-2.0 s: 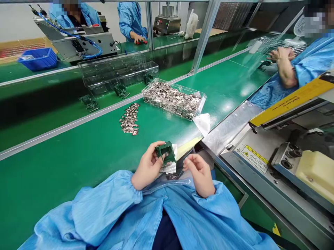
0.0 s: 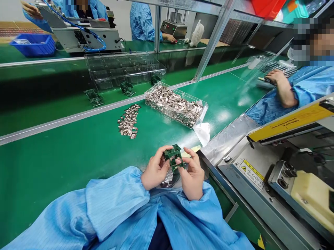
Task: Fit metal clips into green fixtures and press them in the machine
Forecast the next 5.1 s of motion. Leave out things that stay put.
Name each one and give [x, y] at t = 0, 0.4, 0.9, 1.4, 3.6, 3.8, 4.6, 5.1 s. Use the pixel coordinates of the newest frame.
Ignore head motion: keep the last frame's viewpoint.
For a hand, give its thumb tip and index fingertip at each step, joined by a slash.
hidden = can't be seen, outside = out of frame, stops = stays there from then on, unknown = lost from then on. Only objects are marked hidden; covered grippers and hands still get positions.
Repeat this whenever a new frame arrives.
green plastic fixture: [173, 157] [175, 157] [191, 181] outside hidden hidden hidden hidden
green plastic fixture: hidden hidden outside outside [136, 110] [73, 107] [84, 100] [84, 100]
green plastic fixture: hidden hidden hidden hidden outside outside outside [31, 128]
small metal clip: hidden hidden hidden hidden hidden hidden [141, 125] [152, 133]
left hand: [172, 160]/[172, 148] [172, 162]/[173, 150] [185, 180]/[192, 164] outside [131, 117]/[127, 104] [78, 104]/[61, 99] [1, 118]/outside [54, 133]/[36, 122]
right hand: [177, 160]/[177, 160] [175, 158]/[176, 162] [195, 198]/[200, 166] outside unknown

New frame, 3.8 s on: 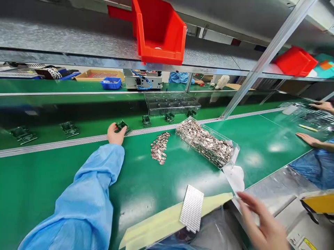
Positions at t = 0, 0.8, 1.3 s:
green plastic fixture: [122, 126] [128, 122] [128, 122]
green plastic fixture: [69, 129] [62, 125] [107, 142]
small metal clip: hidden [169, 153] [182, 165]
left hand: [128, 126]/[119, 121] [82, 127]/[56, 122] [108, 145]/[101, 135]
right hand: [226, 196]/[223, 187] [171, 154]/[174, 157] [179, 161]/[183, 164]

